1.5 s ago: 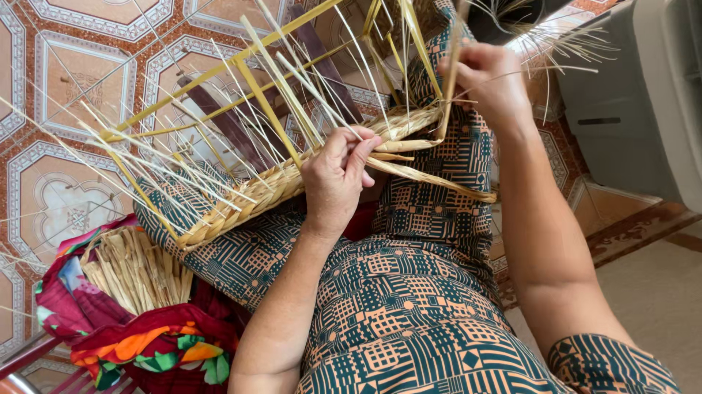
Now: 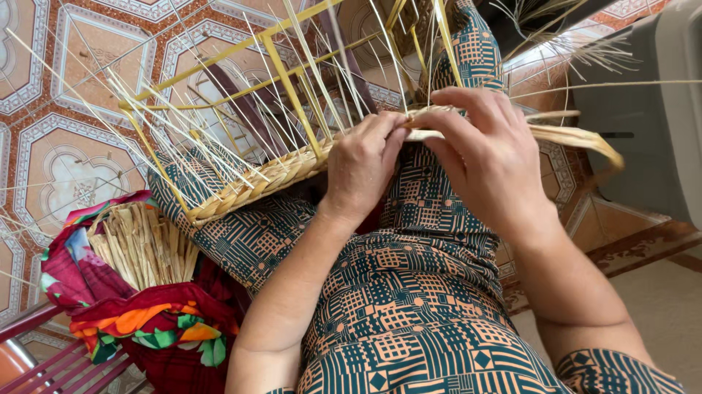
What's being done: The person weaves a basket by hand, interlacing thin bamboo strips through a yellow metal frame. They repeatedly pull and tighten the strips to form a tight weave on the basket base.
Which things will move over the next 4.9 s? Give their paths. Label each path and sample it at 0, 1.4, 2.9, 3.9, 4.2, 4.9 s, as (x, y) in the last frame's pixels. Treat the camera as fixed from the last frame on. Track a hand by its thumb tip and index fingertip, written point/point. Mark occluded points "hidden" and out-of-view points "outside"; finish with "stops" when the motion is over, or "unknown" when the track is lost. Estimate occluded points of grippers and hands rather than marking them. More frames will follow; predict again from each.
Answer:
long bent tan weaving strip: (554, 135) (425, 125) (470, 125) hidden hidden (483, 150)
short straight tan weaving strip: (526, 117) (497, 151) (475, 166) (518, 59) (554, 139) (572, 89)
left hand: (404, 127)/(401, 120) (407, 132)/(409, 113) (407, 123)/(402, 119) (425, 116)/(420, 118) (422, 131)/(418, 106) (430, 132)/(436, 118)
right hand: (431, 145)/(427, 131) (424, 128)/(429, 117) (458, 167)/(463, 154) (443, 124)/(449, 96) (439, 119)/(453, 117) (510, 158)/(511, 137)

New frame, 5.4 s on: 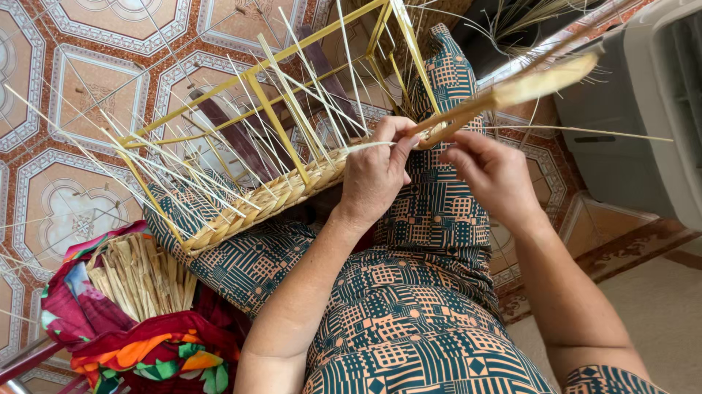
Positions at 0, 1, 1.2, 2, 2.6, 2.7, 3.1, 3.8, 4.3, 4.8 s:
long bent tan weaving strip: (516, 92) (492, 106) (491, 177) (501, 58) (497, 65) (500, 67) (497, 66) (506, 69) (498, 84) (488, 117)
short straight tan weaving strip: (543, 60) (477, 219) (478, 219) (530, 181) (527, 170) (527, 171) (522, 182) (529, 169) (535, 170) (526, 155)
left hand: (418, 136)/(411, 129) (408, 128)/(405, 128) (406, 124)/(405, 123) (409, 122)/(407, 122) (410, 124)/(405, 121) (410, 124)/(406, 121) (416, 127)/(410, 125) (411, 119)/(409, 117) (425, 125)/(423, 120) (437, 125)/(433, 115)
right hand: (447, 158)/(444, 134) (453, 146)/(446, 126) (459, 155)/(445, 156) (528, 133)/(514, 128) (437, 137)/(426, 114) (438, 136)/(425, 116) (443, 76)/(445, 73) (476, 31)/(478, 2) (459, 96)/(458, 84) (465, 120)/(460, 124)

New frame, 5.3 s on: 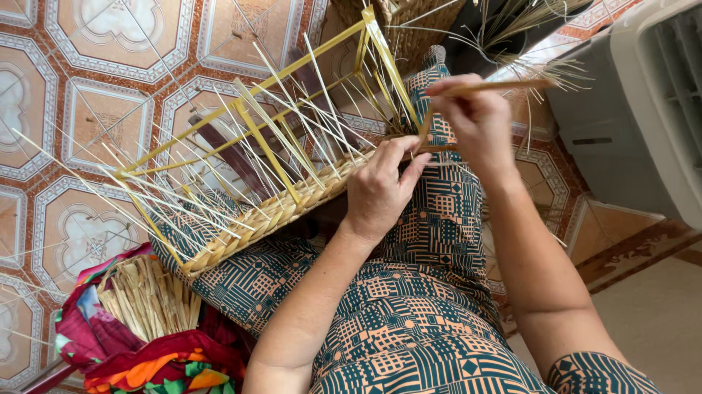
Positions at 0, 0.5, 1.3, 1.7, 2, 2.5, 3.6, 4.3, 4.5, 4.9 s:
yellow metal basket frame with woven base: (280, 151) (279, 151) (278, 151) (278, 151) (275, 145) (273, 144) (265, 146) (267, 180) (262, 181) (269, 178)
long bent tan weaving strip: (444, 148) (442, 162) (452, 170) (444, 163) (449, 121) (458, 103) (335, 231) (332, 291) (221, 371) (215, 373)
short straight tan weaving strip: (466, 88) (390, 77) (499, 123) (468, 97) hidden hidden (270, 214) (306, 277) (235, 373) (228, 375)
left hand: (421, 150)/(413, 142) (417, 135)/(411, 132) (407, 153)/(412, 136) (403, 149)/(409, 121) (408, 129)/(409, 122) (416, 111)/(413, 107) (183, 252)/(170, 239) (220, 280)/(214, 273) (195, 289)/(212, 272) (205, 283)/(215, 263)
right hand: (435, 99)/(431, 88) (422, 110)/(413, 95) (473, 118)/(490, 115) (455, 162)/(446, 153) (461, 114)/(462, 102) (460, 110)/(460, 91) (425, 172)/(401, 123) (387, 249)/(368, 248) (319, 288)/(290, 283) (270, 295)/(246, 301)

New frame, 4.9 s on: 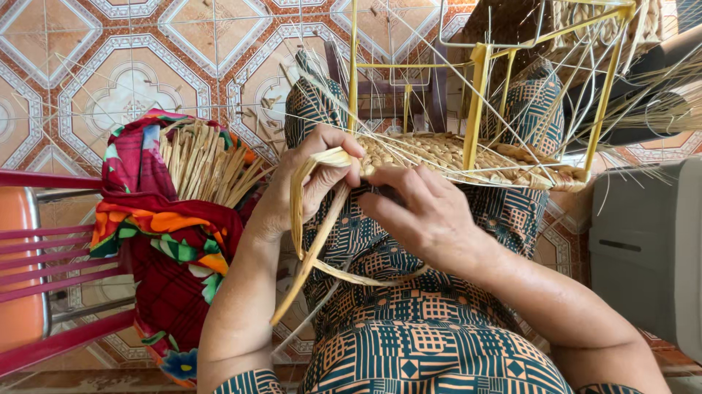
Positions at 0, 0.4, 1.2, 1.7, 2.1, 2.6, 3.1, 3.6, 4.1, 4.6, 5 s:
long bent tan weaving strip: (302, 246) (334, 258) (325, 260) (333, 258) (338, 213) (472, 80) (434, 190) (432, 209) (433, 211) (434, 207) (434, 201)
short straight tan weaving strip: (313, 254) (336, 261) (314, 255) (334, 269) (332, 270) (378, 262) (363, 267) (349, 263) (357, 267) (362, 264) (368, 265)
left hand: (348, 162)/(355, 153) (356, 166)/(369, 158) (360, 168)/(366, 160) (368, 174)/(374, 165) (366, 161)/(368, 149) (386, 169)/(381, 149) (374, 169)/(383, 151) (360, 167)/(356, 160) (365, 168)/(361, 166) (366, 170)/(364, 165) (369, 171)/(366, 160)
right hand: (382, 207)/(371, 197) (399, 249)/(381, 240) (388, 224)/(360, 202) (668, 178)/(610, 168) (387, 212)/(380, 209) (423, 112)/(428, 102) (446, 212)/(460, 195) (463, 204)/(484, 171) (496, 163)/(511, 161) (522, 127)/(533, 114) (512, 202)/(522, 153)

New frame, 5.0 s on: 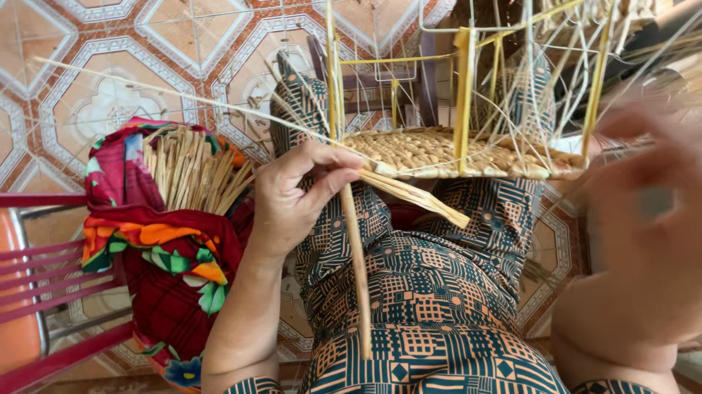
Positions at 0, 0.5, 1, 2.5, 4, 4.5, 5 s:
long bent tan weaving strip: (422, 199) (429, 210) (409, 217) (423, 218) (398, 194) (422, 207) (414, 204)
short straight tan weaving strip: (359, 268) (450, 179) (446, 178) (461, 249) (444, 159) (430, 143) (448, 135)
left hand: (354, 171)/(350, 161) (373, 189)/(369, 176) (366, 187)/(363, 174) (380, 194)/(389, 179) (372, 164)/(373, 157) (380, 169)/(377, 163) (360, 177)/(340, 155)
right hand: (500, 197)/(508, 148) (449, 186)/(438, 165) (429, 166)/(449, 171) (439, 156)/(441, 149) (436, 203)/(440, 199) (416, 163)/(429, 147) (443, 145)/(453, 141)

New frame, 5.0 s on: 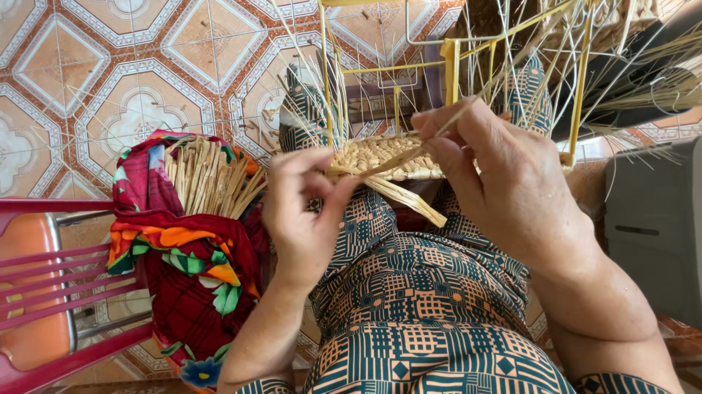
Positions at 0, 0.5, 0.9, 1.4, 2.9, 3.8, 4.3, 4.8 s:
yellow metal basket frame with woven base: (452, 93) (447, 94) (443, 100) (447, 102) (446, 107) (450, 106) (454, 98) (452, 99)
long bent tan weaving strip: (411, 200) (413, 203) (408, 204) (402, 202) (544, 170) (585, 178) (462, 197) (451, 187)
short straight tan weaving strip: (439, 134) (420, 162) (421, 178) (438, 186) (432, 221) (446, 173) (455, 214) (430, 128)
left hand: (360, 177)/(340, 156) (380, 180)/(377, 169) (373, 178)/(371, 167) (371, 176)/(376, 168) (391, 183)/(397, 164) (419, 188)/(418, 175) (413, 193)/(426, 184) (411, 162)/(403, 150)
right hand: (433, 143)/(442, 139) (427, 187)/(437, 160) (444, 201)/(444, 179) (413, 232)/(423, 209) (465, 190)/(472, 178) (457, 183)/(443, 156) (427, 167)/(454, 161) (463, 144)/(485, 114)

